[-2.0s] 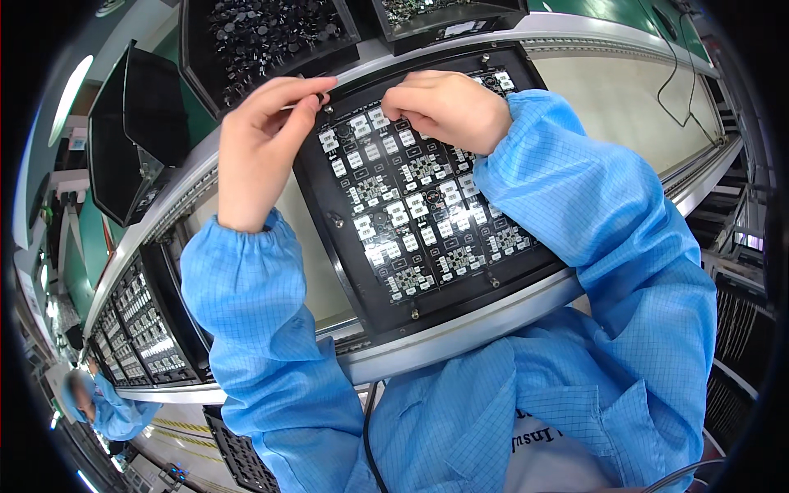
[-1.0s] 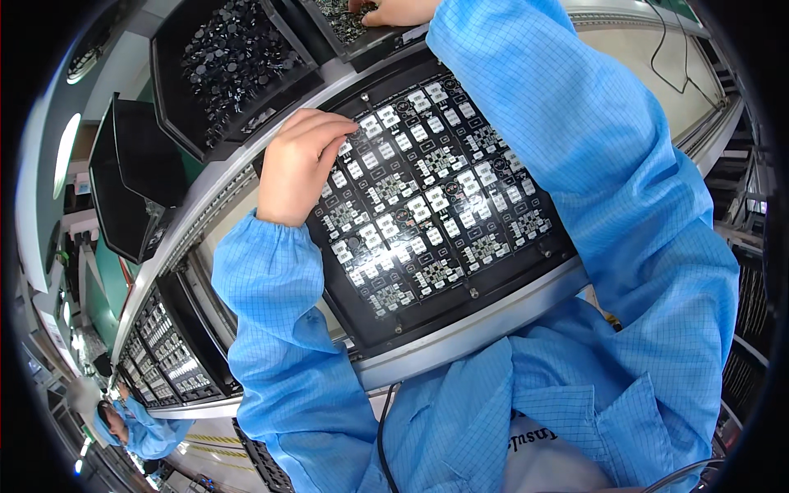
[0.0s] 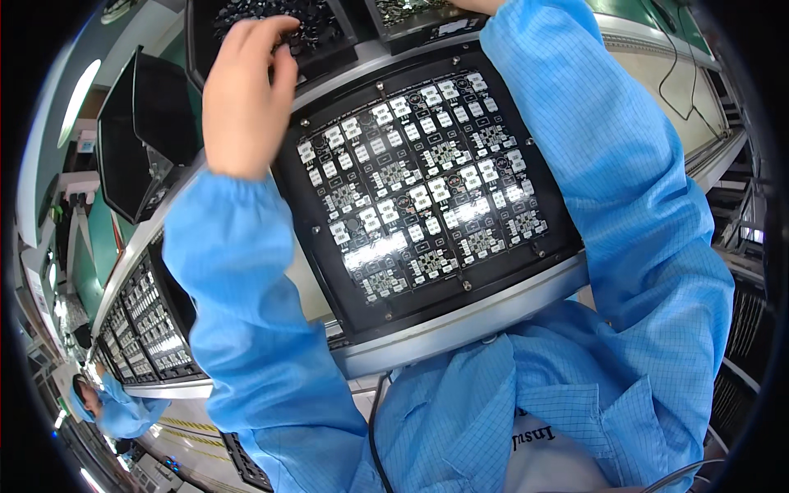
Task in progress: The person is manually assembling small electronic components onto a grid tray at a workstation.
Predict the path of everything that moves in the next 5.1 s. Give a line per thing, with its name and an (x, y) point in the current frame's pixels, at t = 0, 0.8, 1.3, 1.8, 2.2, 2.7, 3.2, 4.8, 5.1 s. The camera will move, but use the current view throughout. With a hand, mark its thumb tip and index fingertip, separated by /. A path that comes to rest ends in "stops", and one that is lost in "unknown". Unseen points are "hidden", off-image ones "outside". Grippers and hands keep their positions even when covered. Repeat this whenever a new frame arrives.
small black round component: hidden hidden (319, 112) (332, 163) (333, 161) (349, 176) hidden hidden hidden
left hand: (282, 62)/(291, 40) (310, 38)/(320, 27) (310, 107)/(308, 68) (318, 165)/(326, 151) (322, 168)/(327, 144) (338, 182)/(340, 159) (399, 205)/(407, 156) (396, 175)/(340, 146) (273, 76)/(265, 68)
right hand: outside (439, 204)/(426, 196) (435, 200)/(425, 190) (432, 205)/(421, 190) (431, 197)/(421, 180) (428, 202)/(416, 189) outside unknown

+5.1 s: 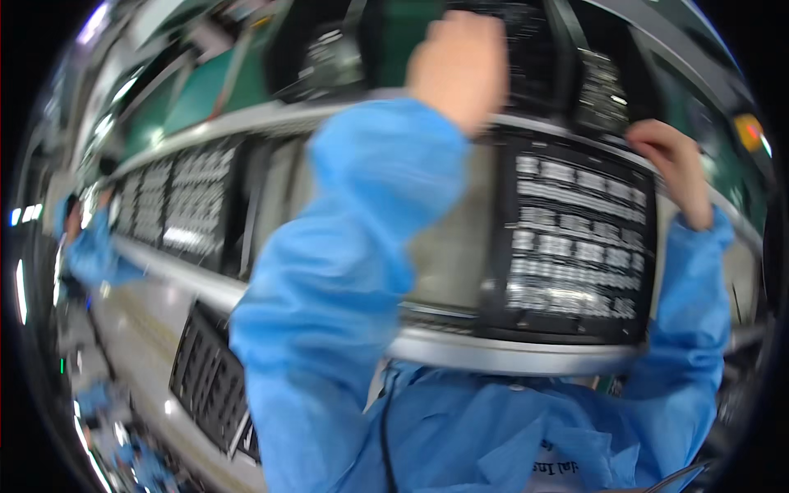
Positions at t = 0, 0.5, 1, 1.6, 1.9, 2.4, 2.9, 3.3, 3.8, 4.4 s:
small black round component: hidden hidden hidden (584, 150) (594, 160) (608, 181) hidden hidden hidden hidden
left hand: (488, 64)/(485, 52) (488, 73)/(497, 71) (496, 70)/(514, 57) (589, 138)/(587, 123) (592, 156)/(591, 148) (602, 182)/(606, 176) (592, 172)/(604, 168) (593, 175)/(611, 170) (594, 180)/(609, 182) (537, 80)/(540, 76)
right hand: (640, 145)/(635, 138) (611, 182)/(607, 176) (607, 186)/(608, 177) (605, 184)/(612, 180) (608, 185)/(611, 169) (606, 103)/(600, 96) unknown

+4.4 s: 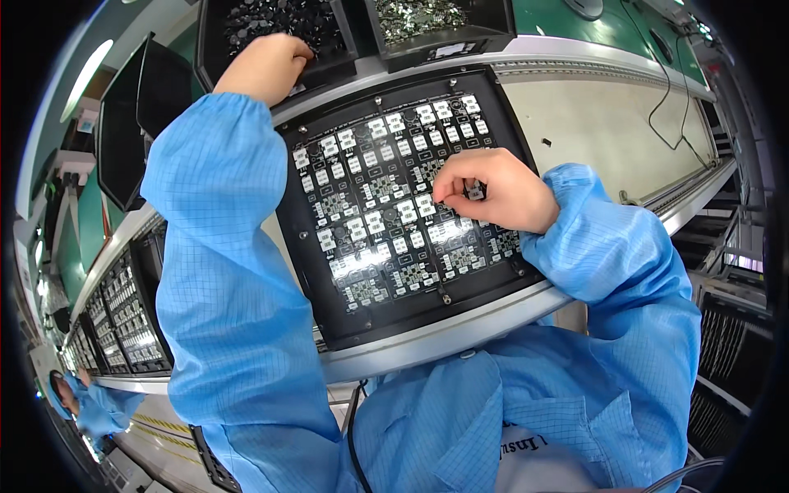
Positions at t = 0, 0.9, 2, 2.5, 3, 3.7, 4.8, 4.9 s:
left hand: (295, 62)/(303, 53) (301, 64)/(314, 48) (418, 205)/(429, 197) (408, 219)/(427, 206) (383, 208)/(408, 188) (432, 145)/(445, 127) (405, 220)/(415, 196) (416, 217)/(424, 199)
right hand: (454, 208)/(441, 202) (438, 12)/(433, 6) (429, 7)/(419, 3) outside outside (503, 43)/(495, 33) (508, 100)/(501, 91) (515, 101)/(508, 92)

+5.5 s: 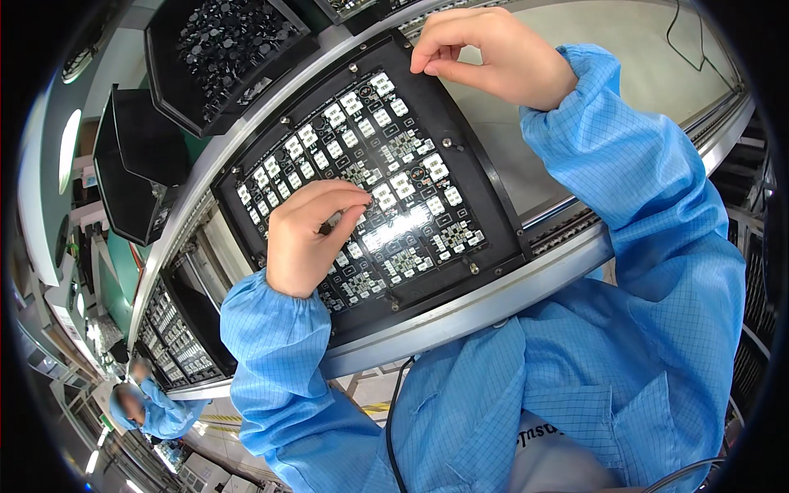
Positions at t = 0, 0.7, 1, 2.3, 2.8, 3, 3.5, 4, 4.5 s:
small black round component: hidden hidden hidden (299, 126) (350, 89) (346, 95) (342, 92) (334, 95) hidden
left hand: (357, 210)/(362, 196) (344, 220)/(352, 207) (316, 220)/(326, 198) (288, 138)/(297, 119) (352, 105)/(350, 82) (345, 104)/(343, 88) (335, 98)/(339, 82) (328, 103)/(331, 88) (257, 64)/(271, 30)

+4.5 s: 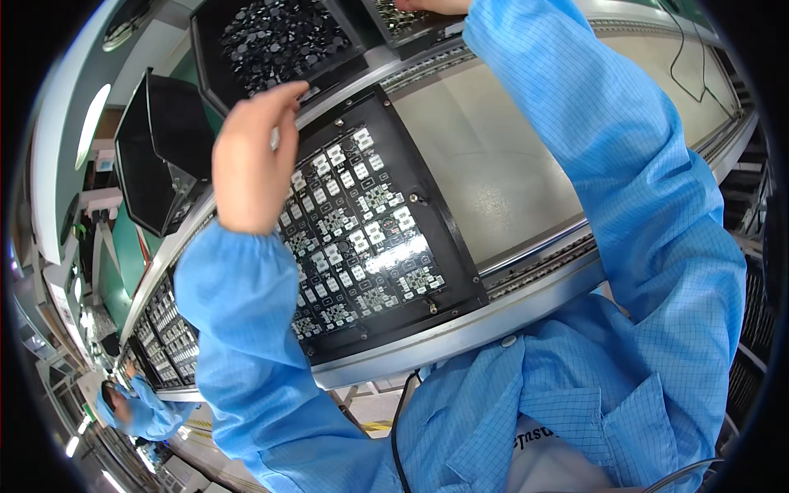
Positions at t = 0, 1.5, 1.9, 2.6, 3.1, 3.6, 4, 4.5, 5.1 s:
black tray of circuit boards: (333, 240) (333, 240) (333, 240) (333, 240) (333, 240) (333, 240) (348, 237) (331, 268) (363, 233)
left hand: (286, 114)/(300, 85) (348, 62)/(334, 58) (363, 124)/(378, 105) (394, 235)/(397, 221) (398, 234)/(404, 217) (390, 238)/(400, 216) (354, 249)/(365, 181) (177, 194)/(167, 170) (142, 198)/(143, 194)
right hand: (410, 9)/(411, 11) (426, 219)/(413, 216) (457, 207)/(443, 198) (475, 229)/(463, 221) (480, 231)/(469, 223) (481, 235)/(473, 232) (488, 266)/(468, 257) (461, 270)/(454, 260) (473, 214)/(477, 215)

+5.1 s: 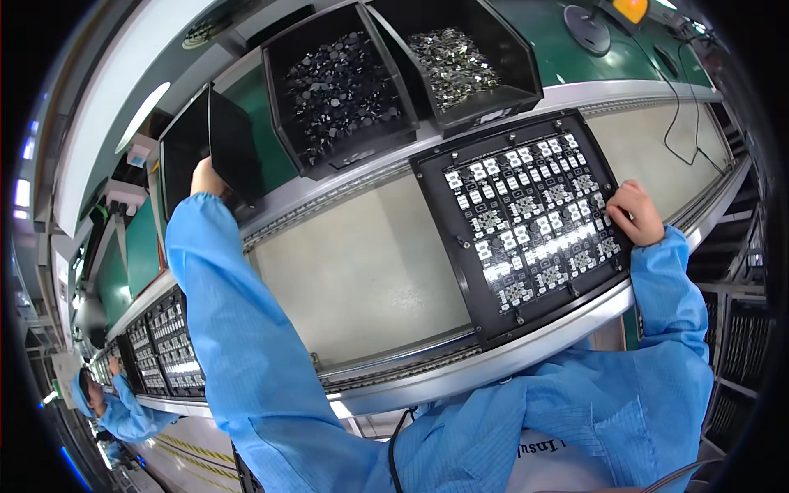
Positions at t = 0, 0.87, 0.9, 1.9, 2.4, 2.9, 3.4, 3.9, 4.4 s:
black tray of circuit boards: (530, 222) (544, 220) (542, 222) (530, 227) (554, 223) stops
bunch of silver metal connectors: hidden (224, 217) (240, 226) (438, 325) (460, 322) (451, 325) (450, 326) (457, 319) (460, 315)
silver metal connector: hidden hidden hidden (489, 239) (483, 150) (489, 162) (486, 165) stops
left hand: (229, 157)/(229, 155) (207, 185)/(203, 178) (226, 192)/(221, 183) (442, 302)/(448, 272) (464, 304)/(487, 278) (449, 309)/(477, 290) (450, 311)/(478, 292) (451, 309)/(480, 285) (453, 306)/(484, 278)
right hand: (613, 210)/(615, 211) (626, 201)/(626, 196) (620, 198)/(620, 191) (503, 255)/(475, 242) (489, 160)/(473, 152) (501, 170)/(475, 152) (498, 173)/(471, 154) (494, 175)/(472, 159) (494, 175)/(477, 160)

